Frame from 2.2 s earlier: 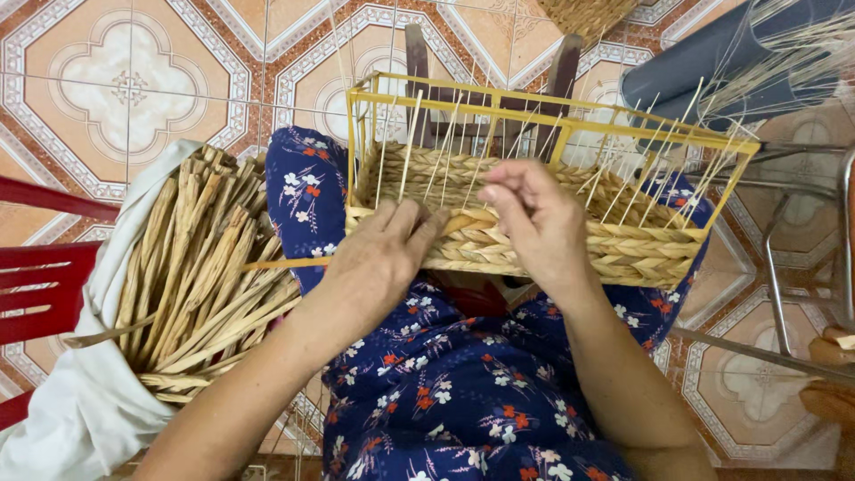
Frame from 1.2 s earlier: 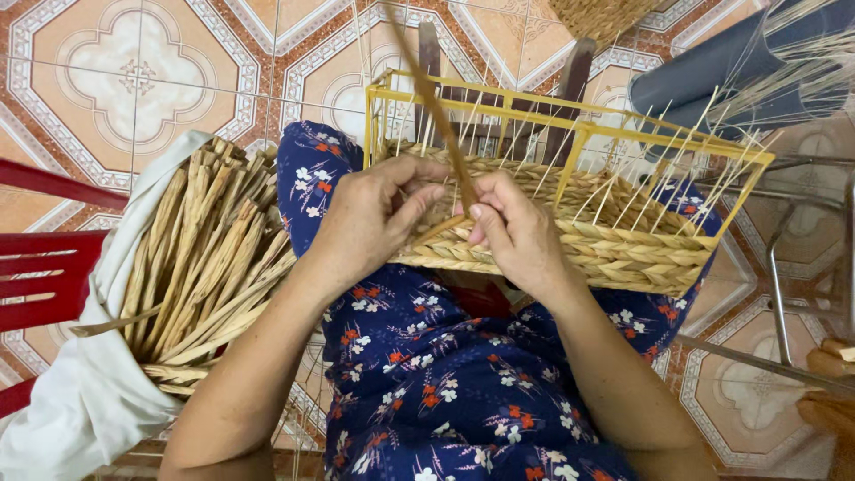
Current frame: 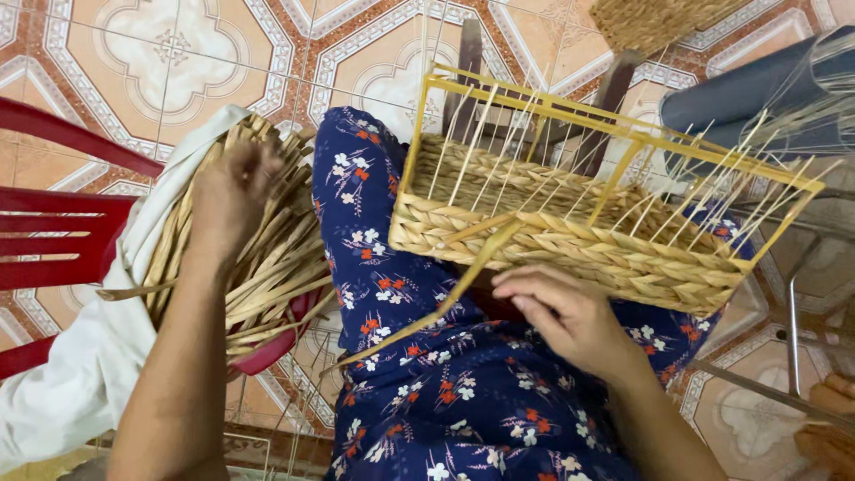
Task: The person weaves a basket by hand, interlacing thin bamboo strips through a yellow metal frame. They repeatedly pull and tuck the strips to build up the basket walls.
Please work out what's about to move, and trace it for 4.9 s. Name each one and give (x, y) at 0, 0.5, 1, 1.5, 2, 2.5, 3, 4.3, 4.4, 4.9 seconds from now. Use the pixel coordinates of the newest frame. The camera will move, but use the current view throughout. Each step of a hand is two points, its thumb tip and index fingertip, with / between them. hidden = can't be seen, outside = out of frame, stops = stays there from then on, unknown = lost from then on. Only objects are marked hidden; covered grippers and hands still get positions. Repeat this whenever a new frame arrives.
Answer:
woven basket with yellow metal frame: (588, 200) (600, 208) (607, 202) (606, 207) (607, 205) (602, 204) (608, 202) stops
dried tan weaving strand: (427, 318) (427, 318) (427, 318) (427, 318) (427, 318) (362, 295) (315, 205) (349, 183) (344, 176) (313, 211)
dried tan weaving strand: (265, 158) (332, 261) (331, 215) (343, 263) (341, 227) (341, 222) (270, 247) (331, 269) (303, 228) (337, 103)
left hand: (276, 161)/(268, 160) (507, 298)/(494, 282) (494, 242)/(504, 226) (519, 235)/(517, 223) (523, 218)/(514, 209) (476, 260)/(514, 201) (455, 210)/(450, 197) (458, 241)/(466, 221) (458, 228)/(466, 207) (509, 236)/(495, 215)
right hand: (517, 301)/(502, 291) (534, 216)/(543, 179) (537, 203)/(537, 199) (549, 245)/(551, 239) (537, 255)/(541, 249) (539, 198)/(538, 196) (511, 231)/(517, 198) (541, 183)/(544, 171) (524, 200)/(523, 187) (496, 203)/(507, 183)

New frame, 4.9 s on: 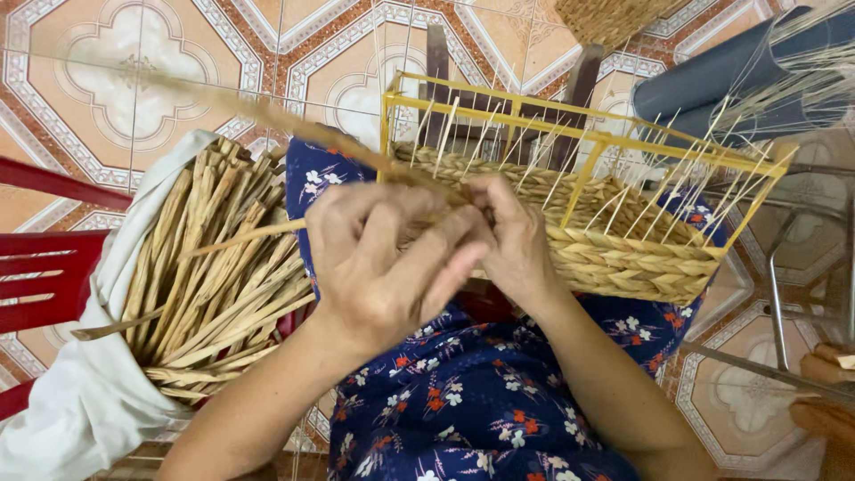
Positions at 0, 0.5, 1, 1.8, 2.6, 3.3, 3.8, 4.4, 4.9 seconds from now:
dried tan weaving strand: (274, 230) (476, 94) (437, 220) (229, 236) (265, 203) (376, 82) (215, 266) (178, 227) (395, 86)
dried tan weaving strand: (281, 120) (274, 289) (268, 236) (336, 94) (256, 299) (229, 191) (203, 144) (198, 141) (261, 255)
left hand: (466, 242)/(449, 223) (460, 203)/(450, 206) (428, 224)/(425, 200) (428, 192)/(420, 186) (392, 250)/(396, 207) (409, 179)/(414, 180) (367, 209)/(345, 180) (353, 198)/(344, 183) (383, 161)/(397, 154)
right hand: (460, 206)/(469, 185) (484, 193)/(476, 178) (460, 195)/(458, 189) (445, 196)/(445, 192) (446, 185)/(448, 173) (433, 190)/(430, 181) (425, 210)/(415, 192) (382, 212)/(385, 192) (401, 180)/(414, 165)

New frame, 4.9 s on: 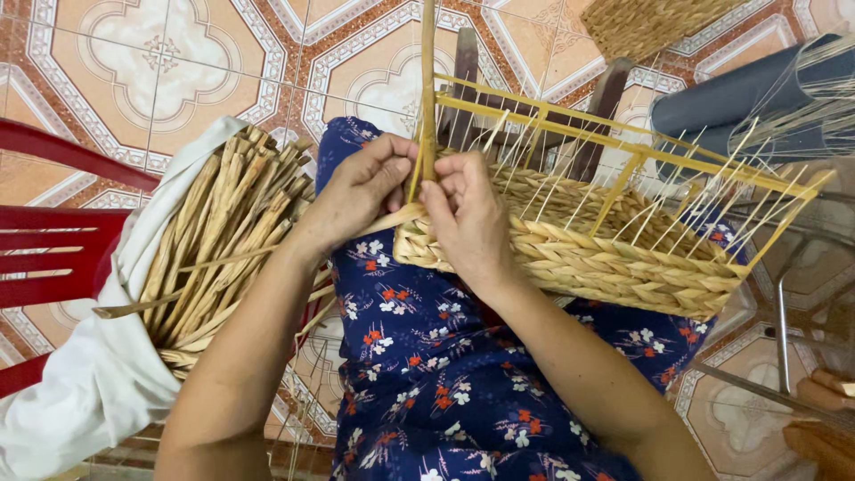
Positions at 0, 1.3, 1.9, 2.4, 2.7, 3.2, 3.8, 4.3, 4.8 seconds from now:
woven basket with yellow metal frame: (598, 207) (598, 206) (601, 210) (623, 210) (644, 227) (672, 290) (633, 284) (658, 294) (628, 281)
dried tan weaving strand: (427, 87) (404, 214) (388, 196) (430, 226) (588, 390) (651, 427) (614, 440) (654, 465) (619, 450)
dried tan weaving strand: (281, 247) (304, 179) (277, 180) (438, 177) (605, 273) (613, 332) (646, 260) (648, 309) (698, 417)
left hand: (408, 161)/(422, 155) (386, 238)/(373, 233) (406, 193)/(401, 187) (355, 124)/(353, 103) (455, 207)/(448, 126) (565, 325)/(566, 261) (747, 431)/(737, 398) outside outside/(676, 468)
right hand: (426, 181)/(441, 167) (431, 194)/(418, 159) (403, 195)/(424, 174) (537, 220)/(546, 207) (814, 331)/(842, 288) (770, 353)/(825, 321) (756, 368)/(774, 355) (742, 346)/(742, 332) (729, 361)/(733, 351)

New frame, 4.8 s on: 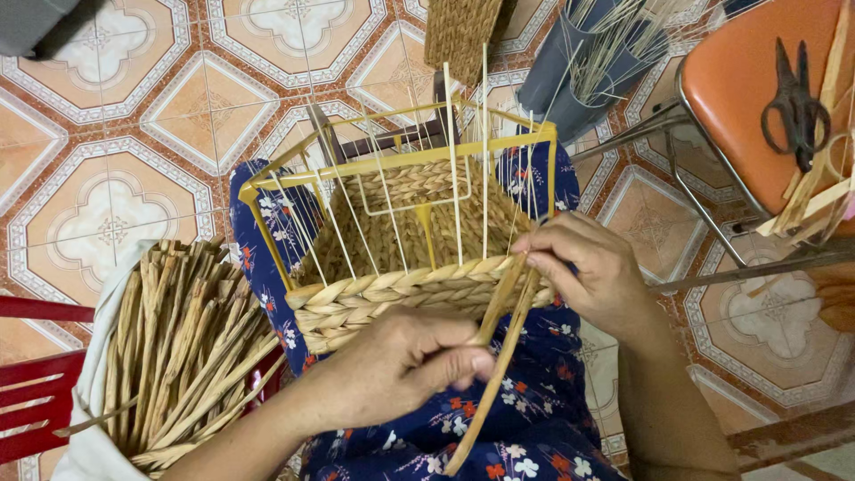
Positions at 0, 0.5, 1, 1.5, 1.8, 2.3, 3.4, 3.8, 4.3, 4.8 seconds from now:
dried tan weaving strand: (497, 374) (496, 375) (503, 373) (513, 363) (535, 253) (564, 198) (363, 274) (272, 308) (257, 309) hidden
dried tan weaving strand: (497, 305) (509, 258) (510, 259) (439, 283) (325, 357) hidden (397, 182) (415, 206) (444, 245) (450, 221)
left hand: (490, 359)/(484, 353) (487, 267)/(482, 264) (505, 298)/(483, 271) (432, 329)/(400, 261) (508, 308)/(521, 258) (514, 246)/(515, 243) (489, 252)/(490, 250) (504, 339)/(495, 259) (437, 287)/(425, 258) (476, 286)/(481, 267)
right hand: (520, 252)/(517, 242) (527, 248)/(525, 242) (527, 262)/(524, 242) (539, 231)/(541, 223) (574, 248)/(569, 230) (532, 250)/(528, 241) (519, 250)/(518, 234) (498, 257)/(483, 248) (477, 259)/(471, 242) (490, 246)/(483, 234)

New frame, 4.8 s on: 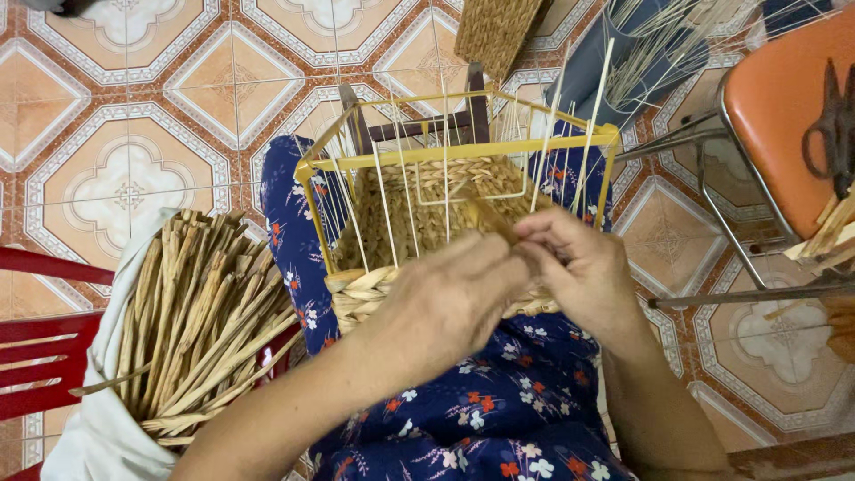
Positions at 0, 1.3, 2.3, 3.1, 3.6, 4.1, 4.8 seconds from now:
woven basket with yellow metal frame: (457, 214) (460, 217) (455, 217) (463, 220) (469, 213) (453, 208) (472, 203)
dried tan weaving strand: hidden (466, 299) (451, 305) (440, 252) (394, 276) (386, 273) (376, 270)
dried tan weaving strand: (488, 216) (509, 123) (445, 246) (419, 286) (399, 394) (422, 287) (394, 333)
left hand: (513, 284)/(520, 265) (465, 245)/(466, 226) (421, 270)/(430, 256) (391, 280)/(422, 255) (479, 300)/(471, 289) (415, 279)/(393, 281) (263, 277)/(254, 274)
right hand: (522, 245)/(516, 232) (500, 260)/(493, 229) (543, 261)/(543, 243) (463, 263)/(462, 242) (483, 255)/(474, 247) (466, 247)/(464, 238) (570, 241)/(566, 238)

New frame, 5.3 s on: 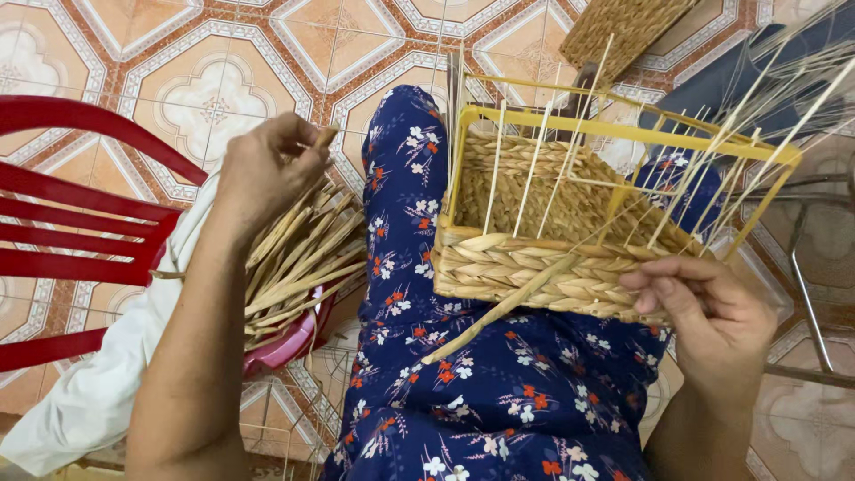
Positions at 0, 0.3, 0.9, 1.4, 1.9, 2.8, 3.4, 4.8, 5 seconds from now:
woven basket with yellow metal frame: (588, 207) (585, 207) (606, 220) stops
dried tan weaving strand: (501, 310) (501, 310) (501, 310) (501, 310) (519, 277) (550, 222) (428, 242) hidden (508, 314)
long yellowish weaving strand: (325, 138) (347, 174) (407, 274) (371, 261) (366, 295) (345, 317) (347, 282) (401, 343) (382, 305)
left hand: (326, 142)/(318, 146) (328, 12)/outside (561, 274)/(582, 253) (563, 271)/(567, 249) (542, 327)/(563, 253) (558, 292)/(555, 287) (501, 284)/(512, 262) (498, 292)/(517, 228) (505, 326)/(514, 243)
right hand: (664, 278)/(657, 268) (674, 273)/(671, 251) (591, 272)/(597, 265) (584, 300)/(593, 294) (577, 253)/(579, 248) (565, 249)/(565, 235) (570, 243)/(581, 225) (525, 237)/(516, 228) (526, 236)/(516, 230)

